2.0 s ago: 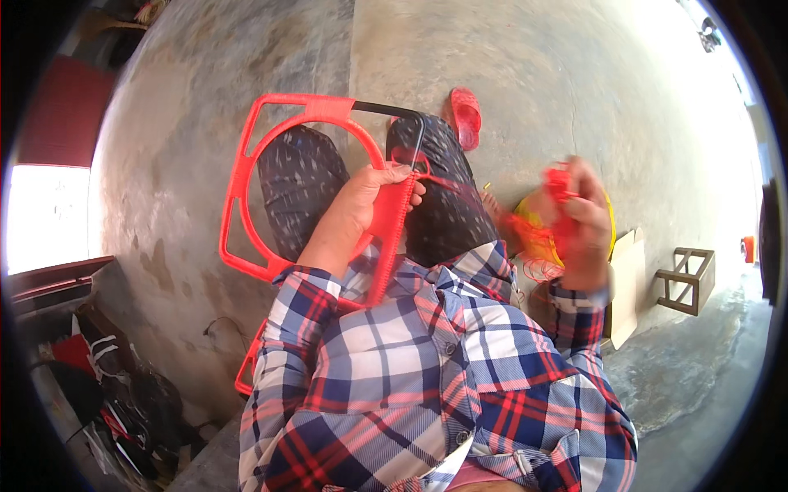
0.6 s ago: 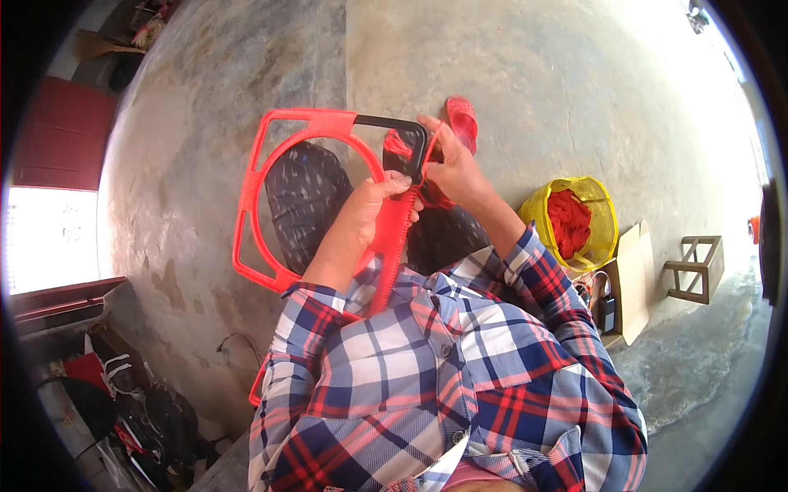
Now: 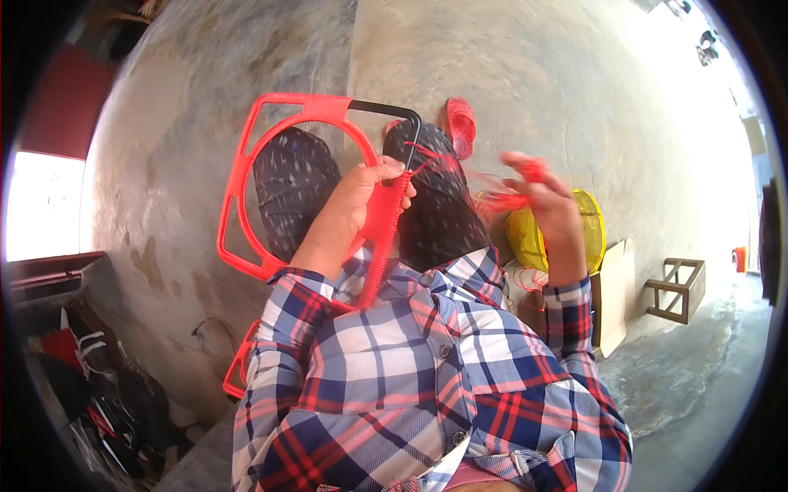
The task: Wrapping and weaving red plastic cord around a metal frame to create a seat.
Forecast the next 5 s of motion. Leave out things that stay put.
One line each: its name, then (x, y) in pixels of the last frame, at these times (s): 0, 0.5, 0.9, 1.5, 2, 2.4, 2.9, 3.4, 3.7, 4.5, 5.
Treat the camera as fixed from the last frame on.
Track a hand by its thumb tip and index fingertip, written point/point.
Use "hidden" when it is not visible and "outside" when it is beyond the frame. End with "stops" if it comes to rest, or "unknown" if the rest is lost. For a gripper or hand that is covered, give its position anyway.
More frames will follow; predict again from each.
bundle of red plastic cord: (517, 184) (514, 234) (397, 150) (428, 145) (580, 289) (448, 253) (428, 147) (553, 222) (515, 242) (433, 143) (421, 136)
left hand: (401, 165)/(398, 169) (393, 160)/(398, 165) (380, 157)/(376, 136) (389, 162)/(399, 154) (400, 162)/(404, 171) (401, 170)/(400, 173) (411, 172)/(411, 175) (397, 163)/(401, 169) (389, 160)/(393, 164) (376, 155)/(389, 142) (377, 150)/(398, 145)
right hand: (533, 184)/(516, 161) (513, 212)/(504, 211) (413, 139)/(413, 131) (447, 164)/(450, 158) (613, 285)/(611, 278) (442, 241)/(429, 228) (418, 137)/(417, 130) (577, 206)/(566, 207) (515, 221)/(514, 226) (455, 120)/(461, 118) (470, 150)/(456, 154)

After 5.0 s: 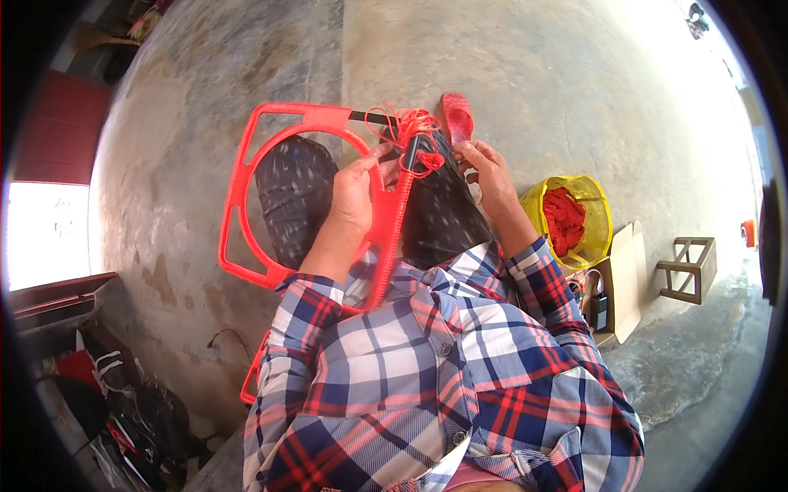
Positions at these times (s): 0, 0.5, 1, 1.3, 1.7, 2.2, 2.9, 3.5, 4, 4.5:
bundle of red plastic cord: (416, 135) (418, 136) (417, 131) (535, 211) (590, 263) (441, 212) (462, 201) (474, 200) (483, 202) (415, 150)
left hand: (373, 153)/(394, 146) (374, 153)/(397, 145) (378, 152)/(402, 146) (394, 162)/(408, 164) (404, 166)/(410, 172) (395, 167)/(397, 169) (391, 161)/(392, 163) (401, 179)/(401, 186) (396, 176)/(401, 175) (378, 170)/(391, 153)
right hand: (467, 145)/(454, 150) (455, 154)/(450, 160) (429, 162)/(436, 162) (548, 188)/(547, 182) (621, 254)/(623, 239) (428, 208)/(416, 193) (486, 217)/(476, 205) (467, 186)/(454, 169) (479, 178)/(473, 175) (407, 154)/(406, 145)

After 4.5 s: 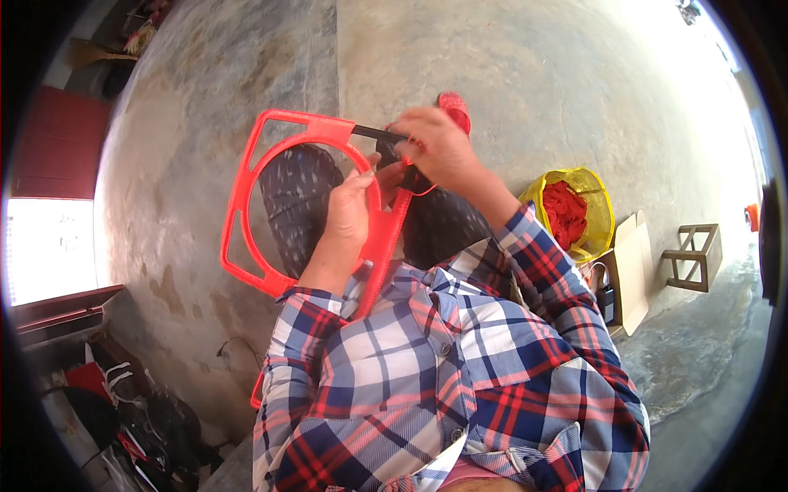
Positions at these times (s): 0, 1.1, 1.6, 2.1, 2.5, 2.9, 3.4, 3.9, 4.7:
red plastic and black metal seat frame: (318, 209) (314, 209) (308, 213) (312, 199) (305, 191) (299, 196) (301, 198) (299, 187) (320, 185)
bundle of red plastic cord: (406, 150) (443, 199) (464, 183) (408, 166) (410, 162) (410, 188) (431, 196) (450, 195) (509, 184)
left hand: (370, 172)/(384, 155) (392, 174)/(397, 177) (386, 165)/(389, 173) (378, 154)/(384, 159) (381, 147)/(385, 158) (370, 145)/(374, 158) (374, 155)/(376, 168) (384, 155)/(386, 168) (387, 151)/(389, 160)
right hand: (399, 154)/(397, 145) (430, 192)/(431, 190) (444, 170)/(438, 172) (399, 164)/(395, 167) (400, 165)/(396, 171) (396, 182)/(395, 193) (416, 184)/(415, 199) (436, 184)/(430, 190) (515, 158)/(504, 148)

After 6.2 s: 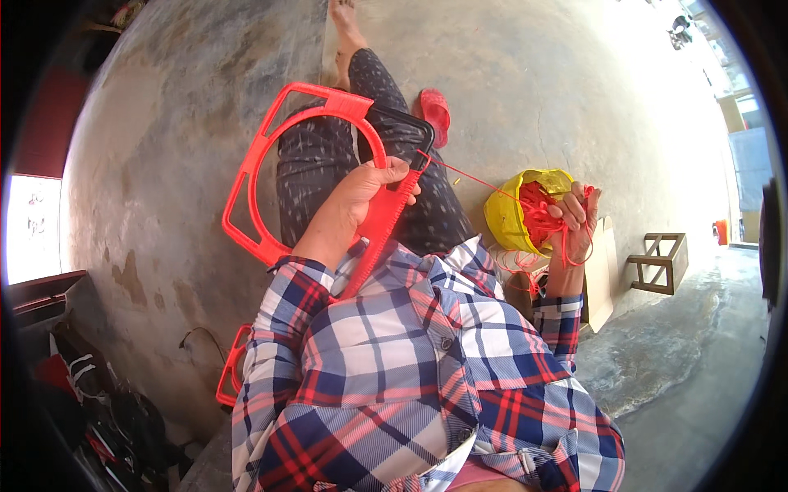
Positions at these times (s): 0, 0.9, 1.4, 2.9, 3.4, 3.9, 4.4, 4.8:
bundle of red plastic cord: (569, 215) (480, 220) (413, 135) (550, 240) (464, 185) (576, 206) (414, 165) (424, 130)
left hand: (405, 164)/(407, 167) (394, 173)/(399, 168) (365, 151)/(357, 136) (401, 178)/(402, 171) (402, 179)/(402, 170) (403, 164)/(413, 176) (390, 161)/(405, 172) (389, 160)/(405, 171)
right hand: (596, 188)/(583, 200) (462, 221)/(467, 234) (425, 141)/(421, 136) (560, 218)/(558, 211) (454, 189)/(450, 185) (595, 173)/(585, 171) (415, 158)/(412, 126) (430, 137)/(432, 124)

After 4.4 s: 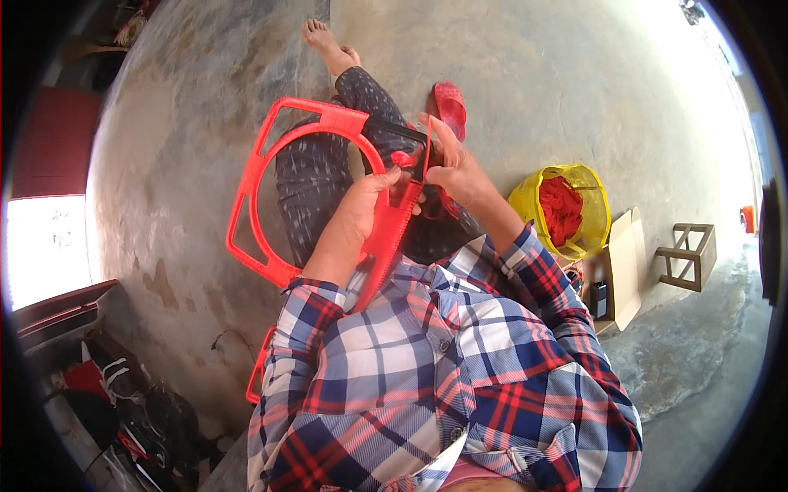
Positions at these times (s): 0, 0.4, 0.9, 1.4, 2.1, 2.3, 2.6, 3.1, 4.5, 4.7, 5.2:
bundle of red plastic cord: (421, 170) (429, 133) (459, 188) (503, 222) (453, 138) (400, 163) (423, 147) (427, 154) (541, 202) (459, 199) (535, 181)
left hand: (397, 167)/(414, 177) (396, 166)/(414, 176) (400, 167)/(417, 179) (384, 156)/(403, 161) (382, 161)/(394, 161) (371, 155)/(380, 143) (371, 153)/(405, 162) (384, 159)/(414, 174) (411, 186)/(412, 174) (411, 186)/(413, 176) (386, 164)/(402, 169)
right hand: (421, 163)/(416, 130) (435, 140)/(437, 127) (471, 206)/(472, 199) (499, 208)/(489, 203) (455, 133)/(447, 119) (411, 162)/(398, 152) (456, 158)/(459, 146) (454, 179)/(452, 176) (578, 182)/(571, 174) (444, 192)/(443, 186) (536, 153)/(529, 150)

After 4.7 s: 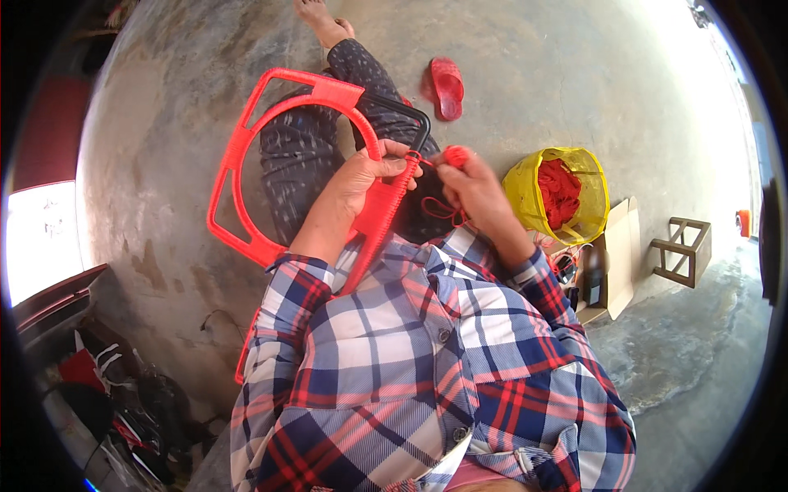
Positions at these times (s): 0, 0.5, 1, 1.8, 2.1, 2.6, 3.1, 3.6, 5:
red plastic and black metal seat frame: (311, 175) (308, 179) (324, 156) stops
bundle of red plastic cord: (456, 178) (535, 163) (528, 175) (480, 153) (473, 154) (485, 151) (474, 156) (472, 159) (466, 161)
left hand: (405, 163)/(407, 152) (379, 140)/(395, 145) (358, 131)/(338, 106) (453, 146)/(452, 140) (449, 148)/(449, 142) (457, 156)/(463, 147) (442, 151)/(441, 144) (441, 144)/(441, 142) (447, 150)/(444, 149)
right hand: (440, 170)/(439, 163) (538, 134)/(531, 131) (572, 143)/(567, 141) (491, 146)/(491, 135) (472, 155)/(477, 143) (471, 156)/(478, 143) (470, 157)/(471, 150) (460, 156)/(461, 149) (467, 157)/(465, 150)

